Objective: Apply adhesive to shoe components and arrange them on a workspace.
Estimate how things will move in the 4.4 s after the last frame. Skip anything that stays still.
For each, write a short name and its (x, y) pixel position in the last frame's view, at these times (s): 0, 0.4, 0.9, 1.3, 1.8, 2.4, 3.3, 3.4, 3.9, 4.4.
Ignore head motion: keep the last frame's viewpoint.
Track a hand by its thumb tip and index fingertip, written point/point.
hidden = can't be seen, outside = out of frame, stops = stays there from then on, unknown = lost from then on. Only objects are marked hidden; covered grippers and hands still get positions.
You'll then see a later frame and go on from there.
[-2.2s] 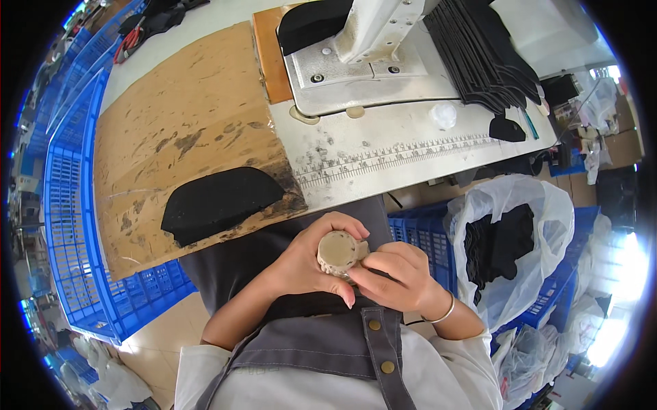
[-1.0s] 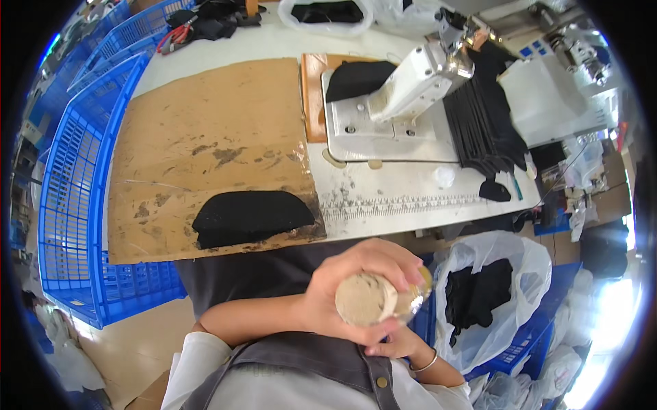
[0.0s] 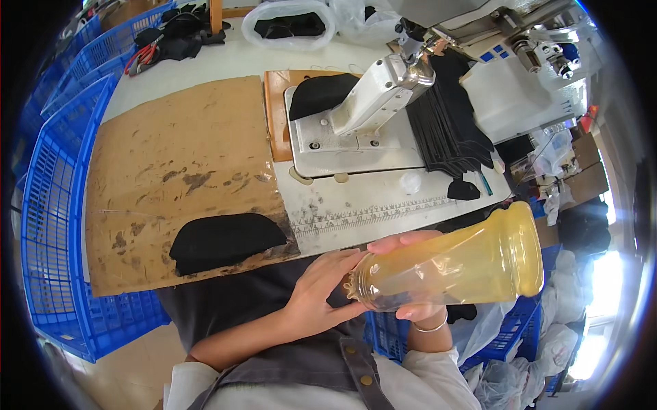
clear plastic glue bottle: (447, 269) (440, 265) (434, 326) (441, 333) (412, 259) (415, 257) (381, 214) (343, 208) (170, 174) (271, 165)
left hand: (365, 306)/(362, 254) (369, 313)/(362, 252) (367, 337)/(361, 259) (366, 341)/(373, 305) (234, 277)/(223, 203) (259, 263)/(251, 212) (192, 271)/(189, 256) (195, 271)/(190, 258) (203, 272)/(197, 256) (231, 286)/(217, 245)
right hand: (394, 317)/(406, 233) (398, 322)/(403, 234) (393, 346)/(422, 319) (393, 351)/(421, 336) (423, 318)/(408, 223) (419, 303)/(406, 222) (393, 251)/(365, 168) (328, 262)/(325, 156) (160, 250)/(171, 147) (286, 151)/(256, 143)

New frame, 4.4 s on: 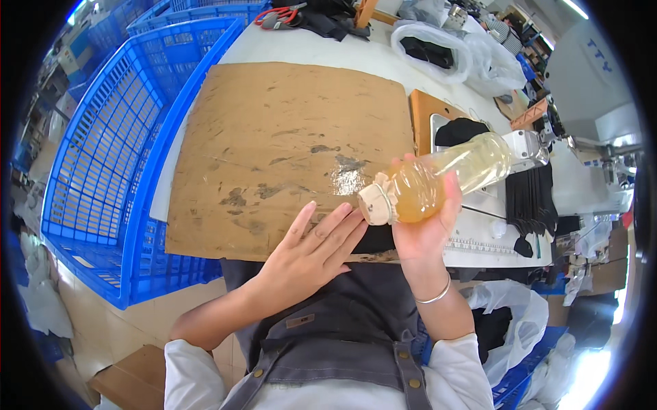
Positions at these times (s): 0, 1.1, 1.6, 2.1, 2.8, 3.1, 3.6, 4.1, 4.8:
clear plastic glue bottle: (436, 179) (429, 165) (489, 256) (486, 267) (487, 264) (486, 264) (487, 266) (469, 267) (484, 248)
stack of black fabric pieces: (376, 239) (358, 219) (390, 225) (388, 221) (395, 217) (398, 219) (400, 222) (404, 216) (368, 234)
left hand: (342, 270)/(354, 230) (338, 241)/(350, 207) (387, 249)/(414, 205) (380, 239)/(400, 197) (384, 231)/(402, 190) (385, 232)/(402, 190) (373, 245)/(399, 187) (369, 232)/(397, 188) (357, 260)/(383, 216)
right hand: (459, 175)/(424, 155) (453, 149)/(425, 137) (511, 255)/(495, 233) (510, 266)/(494, 244) (511, 265)/(493, 242) (511, 265)/(493, 241) (510, 266)/(491, 243) (499, 266)/(473, 241) (510, 258)/(485, 223)

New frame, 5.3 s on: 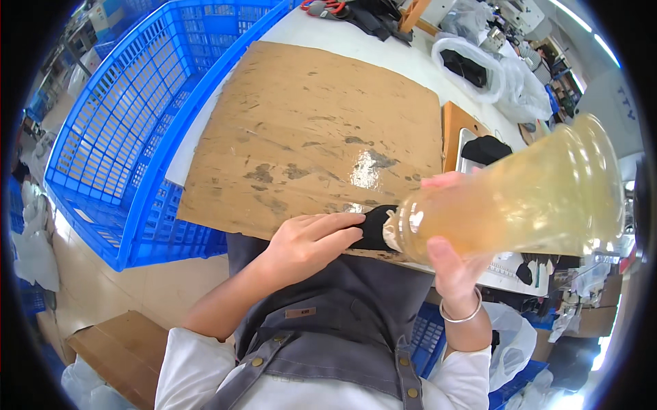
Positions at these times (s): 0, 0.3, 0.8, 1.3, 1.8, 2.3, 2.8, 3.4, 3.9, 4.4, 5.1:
clear plastic glue bottle: (503, 205) (524, 211) (481, 205) (503, 195) (477, 200) (475, 193) (519, 193) (476, 179) (553, 231) (480, 215) (552, 274)
left hand: (343, 244)/(353, 233) (368, 261)/(387, 217) (345, 297)/(375, 290) (343, 244)/(355, 235) (341, 252)/(358, 236) (343, 250)/(360, 237) (346, 246)/(355, 234) (343, 246)/(360, 232) (344, 245)/(354, 233) (345, 247)/(357, 234) (341, 241)/(351, 234)
right hand: (439, 242)/(477, 166) (493, 231)/(508, 163) (498, 206)/(472, 180) (463, 220)/(465, 168) (376, 237)/(412, 179) (385, 232)/(419, 181) (482, 200)/(498, 162) (388, 223)/(419, 178) (519, 231)/(544, 195) (381, 240)/(424, 186) (526, 263)/(550, 247)

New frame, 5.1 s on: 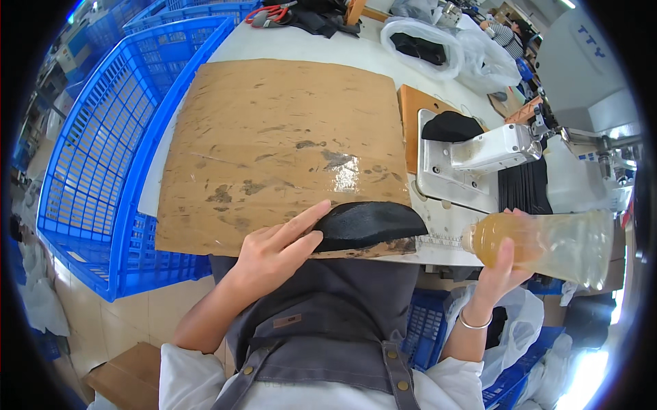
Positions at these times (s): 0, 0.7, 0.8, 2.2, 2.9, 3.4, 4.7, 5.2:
clear plastic glue bottle: (539, 244) (515, 225) (522, 233) (473, 226) (474, 234) (478, 238) (453, 163) (403, 152)
black curved shoe piece: (368, 221) (368, 221) (368, 221) (393, 200) (234, 80) (230, 78) (222, 79) (222, 79)
left hand: (305, 245)/(311, 237) (312, 243)/(306, 242) (313, 244)/(305, 242) (380, 212)/(376, 200) (231, 87)/(229, 81) (227, 85)/(224, 70) (305, 254)/(317, 235) (302, 255)/(317, 233)
right hand: (506, 237)/(532, 216) (456, 231)/(492, 203) (469, 231)/(501, 206) (490, 253)/(455, 203) (490, 257)/(461, 212) (496, 263)/(463, 215) (332, 252)/(368, 164) (321, 232)/(344, 172)

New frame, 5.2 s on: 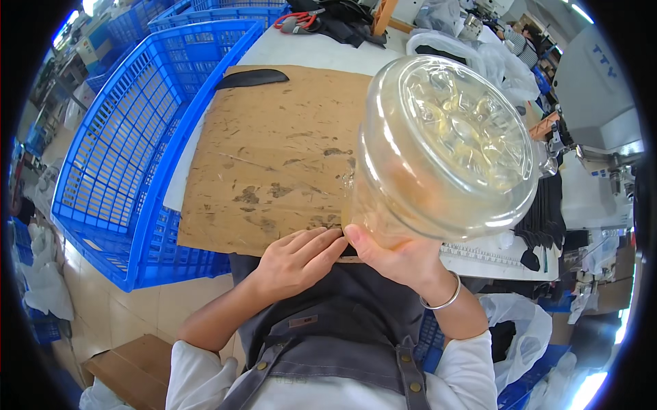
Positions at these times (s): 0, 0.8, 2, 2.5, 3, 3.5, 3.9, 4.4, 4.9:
clear plastic glue bottle: (431, 164) (475, 179) (483, 244) (540, 260) (504, 204) (532, 247) (521, 247) (502, 239) (488, 230)
black curved shoe piece: (373, 228) (373, 228) (373, 228) (373, 228) (373, 228) (373, 228) (400, 223) (404, 215) (218, 41)
left hand: (325, 259)/(343, 238) (328, 257)/(344, 240) (333, 249)/(338, 243) (354, 243)/(349, 239) (337, 244)/(336, 239) (381, 255)/(384, 226) (405, 249)/(414, 205) (407, 224)/(401, 210) (236, 71)/(224, 68)
right hand: (349, 237)/(375, 180) (391, 224)/(401, 198) (408, 258)/(433, 224) (524, 263)/(538, 233) (426, 249)/(466, 196) (534, 256)/(529, 223) (517, 258)/(515, 223) (506, 271)/(479, 215) (501, 258)/(470, 209)

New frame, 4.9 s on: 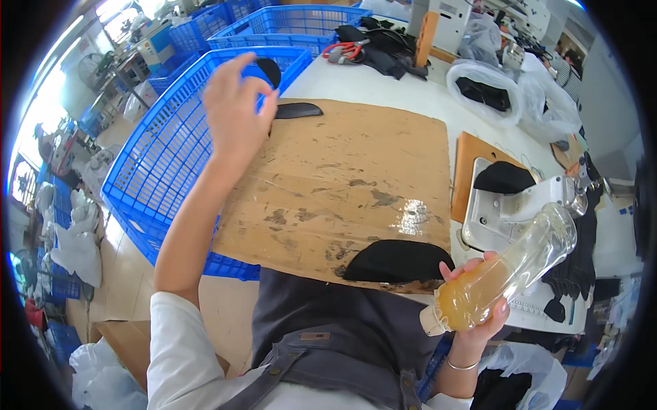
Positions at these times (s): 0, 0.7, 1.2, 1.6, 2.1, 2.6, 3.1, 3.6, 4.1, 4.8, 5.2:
clear plastic glue bottle: (501, 273) (505, 275) (521, 284) (472, 209) (453, 199) (540, 295) (497, 267) (553, 305) (534, 301) (508, 286) (508, 289)
black curved shoe piece: (265, 72) (298, 130) (292, 133) stops
black curved shoe piece: (397, 257) (397, 257) (397, 257) (397, 257) (397, 257) (397, 257) (397, 257) (397, 257) (439, 258) (283, 133) (294, 154)
left hand: (279, 100)/(269, 97) (293, 139)/(286, 135) (313, 190)/(310, 178) (342, 275)/(358, 261) (336, 276)/(355, 261) (351, 267)/(355, 262) (349, 267)/(352, 263) (387, 277)/(389, 255) (423, 268)/(424, 258) (273, 151)/(271, 154) (288, 169)/(279, 166)
right hand: (508, 304)/(487, 249) (511, 306)/(492, 254) (512, 313)/(513, 252) (365, 270)/(390, 214) (379, 254)/(405, 214) (466, 291)/(523, 245) (405, 282)/(450, 238) (529, 305)/(551, 280) (523, 321)/(525, 276) (508, 318)/(490, 259) (513, 326)/(498, 262)

